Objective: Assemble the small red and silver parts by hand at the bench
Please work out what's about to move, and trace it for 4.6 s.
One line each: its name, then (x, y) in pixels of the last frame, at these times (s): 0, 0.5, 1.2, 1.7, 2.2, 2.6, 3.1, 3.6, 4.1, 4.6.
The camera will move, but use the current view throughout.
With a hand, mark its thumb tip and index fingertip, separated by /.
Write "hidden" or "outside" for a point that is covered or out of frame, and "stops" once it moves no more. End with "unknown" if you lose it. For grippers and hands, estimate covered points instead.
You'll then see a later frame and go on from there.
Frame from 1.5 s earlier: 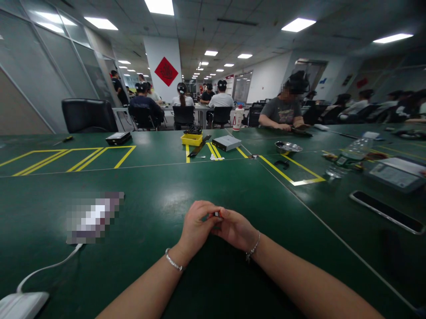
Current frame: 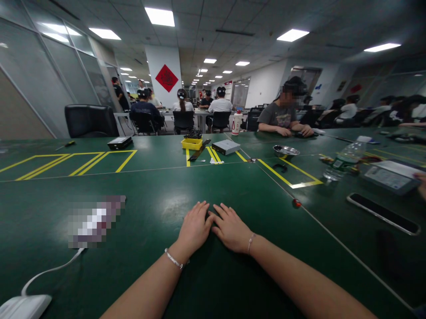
small red plastic part: (298, 205) (298, 205) (298, 205) (298, 205) (298, 205) (277, 206) (250, 208) (221, 211) (221, 212) (220, 209)
small silver metal part: (295, 202) hidden hidden hidden hidden hidden (215, 213) (216, 213) (213, 216) (213, 209)
left hand: (212, 217)/(211, 206) (212, 221)/(212, 210) (212, 222)/(213, 211) (217, 218)/(217, 213) (214, 211)/(216, 217) (213, 210)/(215, 216) (213, 210)/(215, 222) (217, 217)/(216, 214) (216, 219)/(214, 214) (210, 208)/(214, 215)
right hand: (213, 228)/(210, 209) (273, 192)/(279, 189) (288, 196)/(285, 195) (244, 198)/(240, 196) (246, 199)/(245, 189) (286, 201)/(285, 203) (238, 204)/(235, 205) (223, 211)/(223, 208) (220, 220)/(220, 211) (221, 214)/(219, 208)

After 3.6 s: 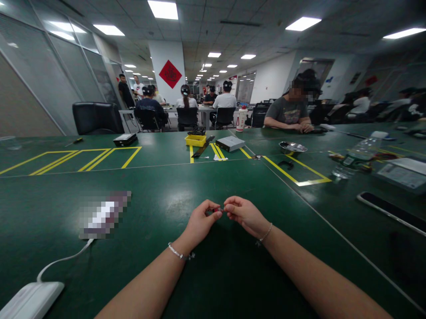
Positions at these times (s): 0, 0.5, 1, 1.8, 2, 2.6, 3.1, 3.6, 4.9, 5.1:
left hand: (220, 214)/(219, 211) (219, 216)/(217, 211) (213, 204)/(218, 212) (218, 214)/(217, 210) (217, 211)/(215, 208) (217, 210)/(214, 208) (211, 211)/(212, 204) (208, 211)/(212, 209) (218, 223)/(222, 212) (218, 223)/(222, 213)
right hand: (226, 207)/(226, 205) (224, 216)/(224, 208) (225, 210)/(222, 205) (222, 211)/(221, 207) (221, 210)/(218, 205) (220, 211)/(216, 204) (282, 187)/(280, 186) (298, 188)/(299, 185) (294, 194)/(301, 192) (301, 195)/(300, 194)

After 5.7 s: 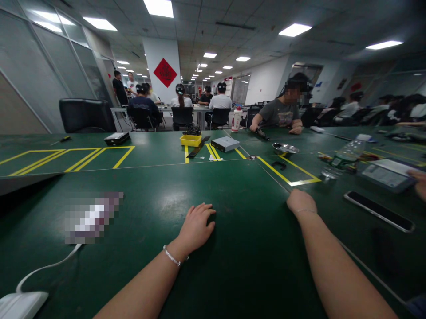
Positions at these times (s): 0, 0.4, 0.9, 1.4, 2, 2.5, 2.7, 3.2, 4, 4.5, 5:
small red plastic part: hidden hidden (288, 200) hidden hidden hidden (222, 209) (221, 207) (217, 206) stops
left hand: (212, 224)/(216, 213) (213, 223)/(217, 213) (219, 223)/(219, 212) (210, 210)/(212, 205) (214, 217)/(215, 213) (215, 214)/(217, 215) (215, 216)/(216, 215) (215, 212)/(216, 220) stops
right hand: (293, 197)/(292, 198) (291, 196)/(290, 197) (215, 215)/(217, 211) (283, 195)/(283, 192) (253, 198)/(250, 196) (220, 208)/(220, 211) (221, 206)/(222, 207) (222, 209)/(221, 205) (219, 205)/(216, 208) (221, 202)/(213, 206) (220, 206)/(213, 208)

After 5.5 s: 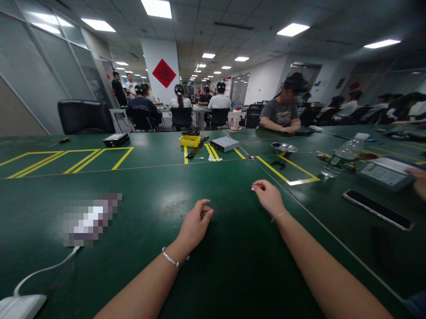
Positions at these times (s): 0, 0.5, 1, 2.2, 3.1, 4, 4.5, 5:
small red plastic part: (254, 187) (269, 192) (287, 198) (287, 198) (287, 198) hidden hidden (216, 208)
small silver metal part: (252, 190) (269, 193) (287, 196) hidden hidden (208, 209) stops
left hand: (211, 212)/(212, 203) (211, 212)/(211, 218) (205, 211)/(211, 212) (209, 216)/(212, 207) (214, 212)/(217, 206) (207, 210)/(206, 203) (208, 207)/(213, 205) (213, 212)/(211, 209)
right hand: (255, 188)/(253, 188) (291, 194)/(288, 195) (215, 221)/(210, 205) unknown

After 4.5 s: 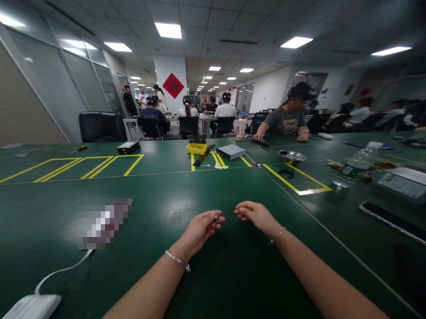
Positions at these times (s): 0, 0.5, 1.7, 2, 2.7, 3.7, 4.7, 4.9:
left hand: (215, 215)/(220, 213) (220, 220)/(218, 217) (209, 208)/(216, 222) (212, 209)/(217, 221) (218, 216)/(219, 219) (220, 221)/(215, 217) (221, 224)/(219, 225) (218, 224)/(217, 224)
right hand: (240, 209)/(237, 209) (227, 215)/(223, 215) (227, 221)/(225, 215) (228, 216)/(223, 217) (229, 215)/(226, 217) (227, 221)/(227, 217) (224, 215)/(220, 218) (227, 211)/(218, 216)

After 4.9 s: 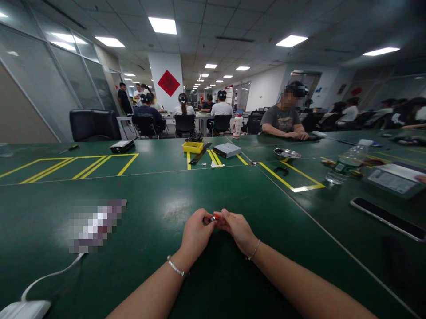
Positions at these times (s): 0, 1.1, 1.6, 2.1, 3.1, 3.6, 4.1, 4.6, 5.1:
small red plastic part: (216, 216) hidden hidden (289, 204) (289, 204) (289, 204) (289, 204) hidden hidden
small silver metal part: (213, 219) hidden hidden (289, 202) hidden hidden hidden hidden (208, 212)
left hand: (214, 222)/(213, 222) (214, 221)/(212, 214) (214, 222)/(213, 214) (214, 225)/(214, 211) (215, 230)/(218, 217) (216, 224)/(218, 216) (212, 212)/(213, 209) (209, 209)/(209, 211) (212, 213)/(208, 208)
right hand: (222, 210)/(214, 214) (283, 195)/(280, 194) (277, 192)/(277, 190) (217, 231)/(211, 216) (287, 201)/(288, 204) (261, 197)/(258, 196) (218, 220)/(213, 208) (284, 203)/(284, 204) (268, 204)/(265, 205)

